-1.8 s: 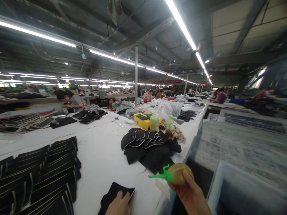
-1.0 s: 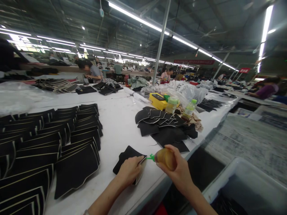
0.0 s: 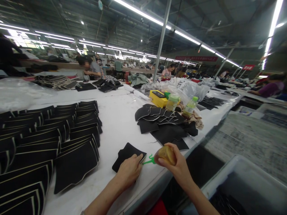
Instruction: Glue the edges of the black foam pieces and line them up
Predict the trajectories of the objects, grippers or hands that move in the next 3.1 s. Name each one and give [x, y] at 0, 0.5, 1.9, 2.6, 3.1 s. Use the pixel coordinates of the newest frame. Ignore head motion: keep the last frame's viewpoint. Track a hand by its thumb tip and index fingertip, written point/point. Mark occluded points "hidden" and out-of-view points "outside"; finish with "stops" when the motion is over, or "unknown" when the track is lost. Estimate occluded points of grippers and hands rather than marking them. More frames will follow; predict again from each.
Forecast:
right hand: [160, 157]/[165, 145] [160, 159]/[164, 147] [162, 157]/[167, 146] [163, 160]/[166, 149] [167, 153]/[172, 146]

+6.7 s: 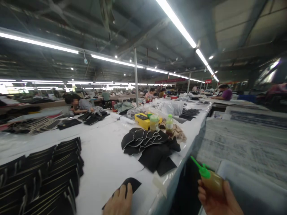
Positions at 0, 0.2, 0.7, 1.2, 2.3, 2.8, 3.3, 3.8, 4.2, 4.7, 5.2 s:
glue squeeze bottle with green nozzle: [213, 182] [191, 181] [182, 179] [169, 181] [146, 175] [144, 175] [147, 171] [147, 176] [147, 182] [146, 184] [145, 190]
black foam piece: [122, 192] [120, 206] [113, 198] [116, 195] [113, 191] stops
left hand: [120, 200]/[130, 184] outside/[130, 212] [130, 198]/[135, 195] [128, 202]/[127, 194] [124, 190]/[132, 184] [125, 192]/[131, 185] [126, 192]/[131, 184] [125, 195]/[131, 183] stops
right hand: [219, 181]/[207, 177] [196, 177]/[193, 173] [185, 175]/[181, 170] [169, 180]/[170, 171] [140, 182]/[145, 164] [138, 181]/[142, 164] [142, 175]/[147, 162] [142, 179]/[147, 165] [143, 185]/[146, 170] [142, 191]/[146, 174] [143, 193]/[146, 175]

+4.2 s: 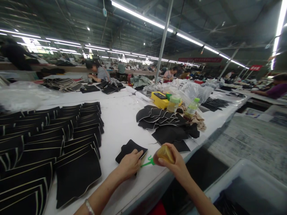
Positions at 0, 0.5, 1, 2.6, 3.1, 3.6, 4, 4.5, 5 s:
glue squeeze bottle with green nozzle: [163, 156] [163, 158] [162, 162] hidden hidden [235, 155] [254, 169] [230, 165] [200, 161]
black foam piece: [131, 154] [131, 154] [131, 154] [56, 203] [89, 197] stops
black foam piece: hidden hidden hidden hidden hidden [166, 135] [166, 136] [143, 151] [141, 162]
left hand: [139, 158]/[144, 151] [139, 158]/[143, 151] [139, 158]/[143, 151] [76, 192]/[72, 192] unknown
right hand: [160, 157]/[163, 146] [159, 162]/[163, 149] [160, 164]/[163, 150] unknown

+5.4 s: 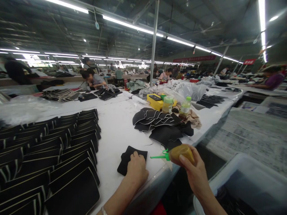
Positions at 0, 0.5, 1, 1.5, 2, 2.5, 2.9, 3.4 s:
glue squeeze bottle with green nozzle: [181, 155] [179, 154] [180, 153] [167, 155] [163, 155] [165, 151] [164, 154] [160, 164]
left hand: [142, 170]/[141, 163] [142, 169]/[141, 164] [142, 169]/[142, 164] [139, 162]/[141, 164] [140, 163]/[143, 157] [139, 164]/[143, 158] stops
right hand: [180, 154]/[184, 145] [179, 152]/[183, 144] [179, 152]/[182, 144] [160, 159]/[166, 144] [156, 157]/[162, 144] [160, 154]/[165, 144] [159, 157]/[164, 147] [157, 165]/[160, 153]

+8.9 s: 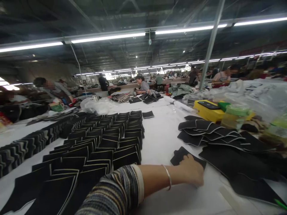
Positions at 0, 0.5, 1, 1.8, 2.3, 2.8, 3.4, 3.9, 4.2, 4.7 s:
glue squeeze bottle with green nozzle: hidden hidden outside [248, 194] [248, 193] [248, 198] [246, 198] [236, 211] [237, 213] [242, 206]
black foam piece: hidden [184, 159] [184, 163] [182, 173] stops

